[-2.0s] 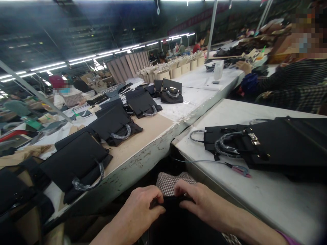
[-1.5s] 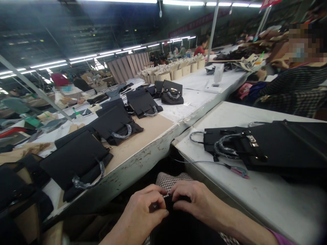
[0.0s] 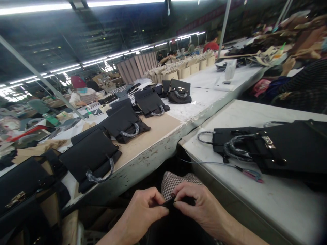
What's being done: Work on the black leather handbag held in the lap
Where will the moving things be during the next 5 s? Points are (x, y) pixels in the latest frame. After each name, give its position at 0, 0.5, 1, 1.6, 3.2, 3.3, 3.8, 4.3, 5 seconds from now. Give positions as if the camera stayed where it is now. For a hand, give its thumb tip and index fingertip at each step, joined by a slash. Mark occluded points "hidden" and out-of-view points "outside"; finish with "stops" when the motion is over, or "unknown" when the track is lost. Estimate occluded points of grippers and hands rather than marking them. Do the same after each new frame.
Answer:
black leather handbag: (176, 227) (173, 229) (172, 228) (175, 219) hidden hidden hidden (168, 213) (178, 222)
left hand: (167, 210)/(163, 210) (166, 212)/(162, 210) (164, 213)/(159, 211) (164, 204)/(163, 199) unknown
right hand: (178, 203)/(176, 209) (178, 205)/(177, 207) (176, 205)/(177, 202) (172, 199)/(168, 204) unknown

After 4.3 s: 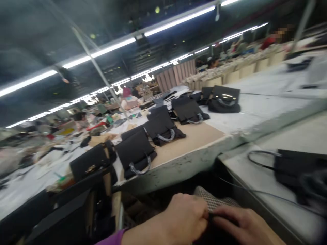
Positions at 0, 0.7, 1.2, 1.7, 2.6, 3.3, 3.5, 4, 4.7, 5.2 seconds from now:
black leather handbag: (211, 234) outside outside outside outside outside outside (223, 237) (229, 244) outside
left hand: (205, 222)/(205, 223) (204, 217)/(205, 222) (208, 218)/(205, 219) (208, 219)/(210, 221) (200, 224)/(209, 237) outside outside (201, 222)/(203, 223) (200, 211)/(200, 221) (201, 214)/(200, 224)
right hand: (215, 221)/(211, 224) (218, 222)/(213, 224) (240, 235)/(231, 239) (234, 227)/(233, 237) (222, 222)/(227, 244) outside/(217, 217) (217, 233)/(202, 221) (218, 212)/(210, 212) (220, 213)/(216, 217) (222, 219)/(218, 222)

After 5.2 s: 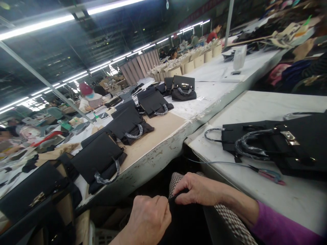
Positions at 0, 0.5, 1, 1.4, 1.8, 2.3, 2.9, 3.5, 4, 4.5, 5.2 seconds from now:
black leather handbag: (187, 223) (189, 232) (191, 239) (190, 240) (183, 231) (182, 228) (187, 232) (189, 238) (189, 237) (188, 239) (192, 244)
left hand: (163, 204)/(164, 214) (169, 215)/(171, 220) (171, 215)/(171, 221) (169, 217)/(169, 216) (161, 208)/(163, 210) (163, 210)/(163, 208) (168, 224)/(164, 216) (168, 229)/(164, 222) (168, 225)/(164, 220) (167, 226)/(164, 225) (164, 213)/(161, 227)
right hand: (179, 202)/(177, 205) (178, 208)/(172, 207) (179, 211)/(176, 212) (178, 208)/(175, 209) (173, 199)/(170, 199) (174, 198)/(171, 198) (175, 202)/(171, 203) (176, 208)/(172, 211) (178, 207)/(174, 210) (178, 207)/(173, 207) (177, 213)/(171, 203)

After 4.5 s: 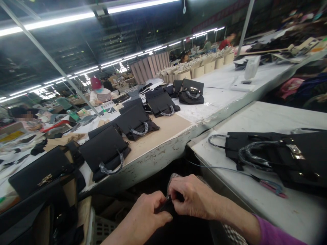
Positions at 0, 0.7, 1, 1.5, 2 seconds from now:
black leather handbag: (187, 230) (190, 235) (183, 234) outside outside
left hand: (168, 217)/(165, 215) (165, 205)/(161, 217) (173, 201)/(173, 208) (202, 199)/(201, 208) (204, 199)/(203, 208)
right hand: (179, 201)/(175, 201) (179, 206)/(174, 196) (189, 227)/(181, 181) outside outside

